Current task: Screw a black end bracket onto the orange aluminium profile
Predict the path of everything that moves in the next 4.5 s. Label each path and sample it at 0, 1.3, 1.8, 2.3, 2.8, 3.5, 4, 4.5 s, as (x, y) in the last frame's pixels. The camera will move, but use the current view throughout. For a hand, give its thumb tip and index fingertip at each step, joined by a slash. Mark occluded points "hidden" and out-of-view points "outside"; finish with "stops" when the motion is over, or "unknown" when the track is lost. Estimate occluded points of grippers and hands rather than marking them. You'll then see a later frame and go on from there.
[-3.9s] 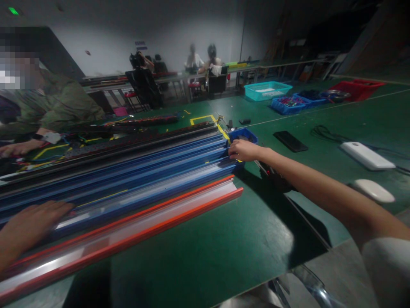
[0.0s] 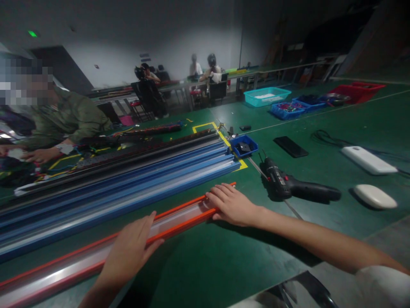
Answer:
orange aluminium profile: (110, 252) (110, 256) (107, 254) (94, 260) (79, 268) (83, 267) stops
black end bracket: hidden hidden hidden hidden hidden hidden (229, 168) (223, 181)
right hand: (211, 221)/(206, 196) (174, 240)/(169, 214) (168, 245)/(165, 217) (245, 145)/(248, 143) (242, 147)/(249, 143) (241, 149)/(243, 149) (236, 170)/(234, 174) (224, 178)/(225, 177)

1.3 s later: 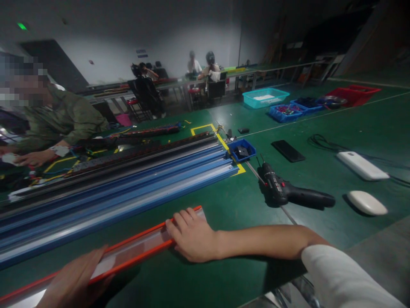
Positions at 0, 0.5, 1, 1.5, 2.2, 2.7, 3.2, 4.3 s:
orange aluminium profile: (109, 261) (106, 258) (93, 265) (77, 274) (82, 272) stops
black end bracket: hidden hidden hidden hidden hidden (227, 174) (221, 186) (222, 184)
right hand: (172, 247)/(168, 221) (166, 253)/(164, 224) (243, 151)/(246, 147) (240, 151)/(247, 147) (239, 153)/(241, 153) (234, 176)/(232, 180) (222, 183)/(224, 182) (222, 181)/(225, 183)

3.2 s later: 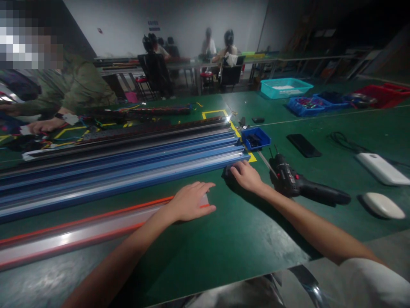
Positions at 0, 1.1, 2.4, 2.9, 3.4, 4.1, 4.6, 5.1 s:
black end bracket: (231, 171) (231, 169) (238, 174) (234, 179) (228, 190) (216, 195) (213, 194) (213, 199)
left hand: (215, 207)/(215, 185) (215, 207)/(214, 189) (215, 207)/(214, 187) (215, 209)/(209, 186) (215, 208)/(206, 193) (215, 208)/(205, 196) (214, 208)/(211, 190) (214, 207)/(213, 188)
right hand: (232, 168)/(233, 168) (232, 166)/(235, 169) (241, 160)/(240, 170) (232, 173)/(232, 169) (227, 180)/(225, 178) (215, 187)/(215, 188) (217, 187)/(217, 185) (214, 190)/(213, 187)

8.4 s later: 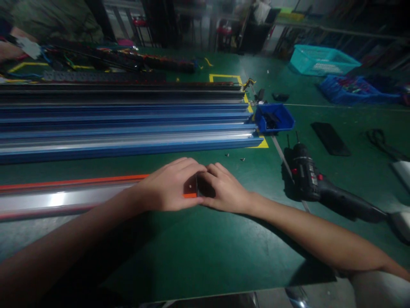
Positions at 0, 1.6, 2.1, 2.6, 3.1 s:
black cordless drill: (320, 184) (320, 184) (316, 185) (309, 179) (310, 179)
left hand: (202, 197)/(206, 178) (226, 160)/(224, 159) unknown
right hand: (194, 202)/(196, 178) (220, 206)/(219, 180) (331, 203)/(324, 179) (316, 191)/(313, 175) (313, 190)/(312, 175)

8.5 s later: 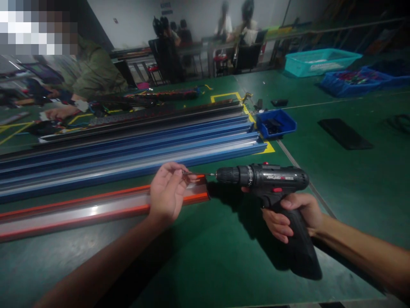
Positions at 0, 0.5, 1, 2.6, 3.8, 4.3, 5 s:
right hand: (284, 203)/(258, 205) (284, 204)/(251, 200) (284, 203)/(256, 194) (279, 199)/(266, 203) (282, 203)/(252, 206) (287, 213)/(257, 214) (294, 214)/(260, 212)

